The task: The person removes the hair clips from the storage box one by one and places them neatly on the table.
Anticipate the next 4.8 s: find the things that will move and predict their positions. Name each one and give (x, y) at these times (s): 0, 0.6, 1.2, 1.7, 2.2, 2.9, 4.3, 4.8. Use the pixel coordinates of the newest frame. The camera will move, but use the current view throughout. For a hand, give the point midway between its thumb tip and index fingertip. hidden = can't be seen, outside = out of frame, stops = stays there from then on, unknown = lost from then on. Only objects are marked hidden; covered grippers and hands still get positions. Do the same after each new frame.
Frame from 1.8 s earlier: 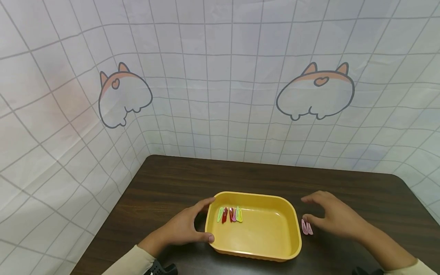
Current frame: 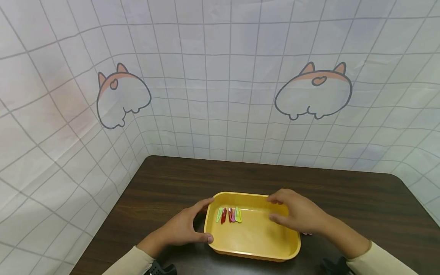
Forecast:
right hand: (266, 207) (257, 208) (249, 210) (243, 212) (240, 212) (238, 213) (238, 214) (239, 217)

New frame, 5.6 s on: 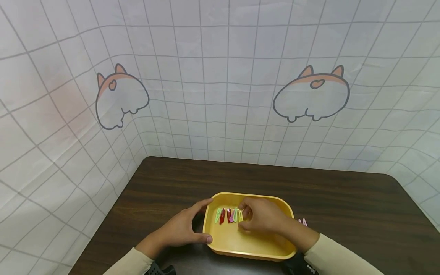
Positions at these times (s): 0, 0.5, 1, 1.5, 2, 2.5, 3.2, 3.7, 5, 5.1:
yellow hair clip: (241, 216) (245, 213) (253, 211) (263, 209) (272, 209) (282, 210) (290, 211) (300, 213) (309, 223) (309, 224)
right hand: (239, 215) (242, 211) (250, 210) (260, 207) (268, 208) (277, 208) (285, 209) (295, 211) (303, 221) (303, 221)

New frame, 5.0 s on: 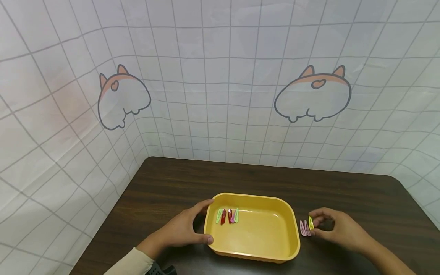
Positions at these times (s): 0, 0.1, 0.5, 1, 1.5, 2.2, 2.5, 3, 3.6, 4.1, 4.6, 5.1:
right hand: (304, 221) (305, 221) (305, 222) (307, 223) (306, 225) (305, 225) (305, 224) (305, 211) (293, 206) (283, 209) (274, 210) (267, 209)

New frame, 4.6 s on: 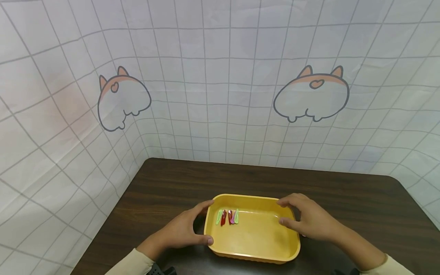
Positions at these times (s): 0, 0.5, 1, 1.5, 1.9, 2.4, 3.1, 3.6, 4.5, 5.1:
right hand: (274, 210) (267, 209) (259, 211) (252, 213) (247, 213) (242, 213) (238, 214) stops

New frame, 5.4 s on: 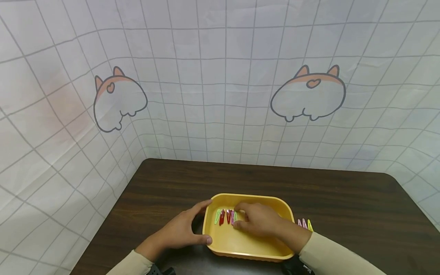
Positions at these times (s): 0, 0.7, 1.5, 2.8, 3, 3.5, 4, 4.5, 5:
light green hair clip: (235, 216) (237, 218) (241, 214) (263, 209) (266, 209) (276, 210) (283, 210) (290, 209) (297, 211)
right hand: (233, 214) (235, 216) (238, 212) (259, 208) (262, 207) (271, 207) (278, 208) (284, 207) (291, 208)

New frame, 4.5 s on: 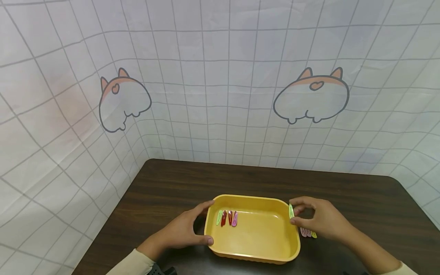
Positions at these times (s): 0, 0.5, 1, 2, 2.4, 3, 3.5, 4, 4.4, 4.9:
light green hair clip: (291, 212) (299, 213) (305, 214) (315, 219) (316, 221) (318, 225) (317, 228) stops
right hand: (286, 209) (293, 211) (299, 211) (309, 216) (310, 218) (311, 222) (310, 224) (310, 227) (310, 227) (310, 222)

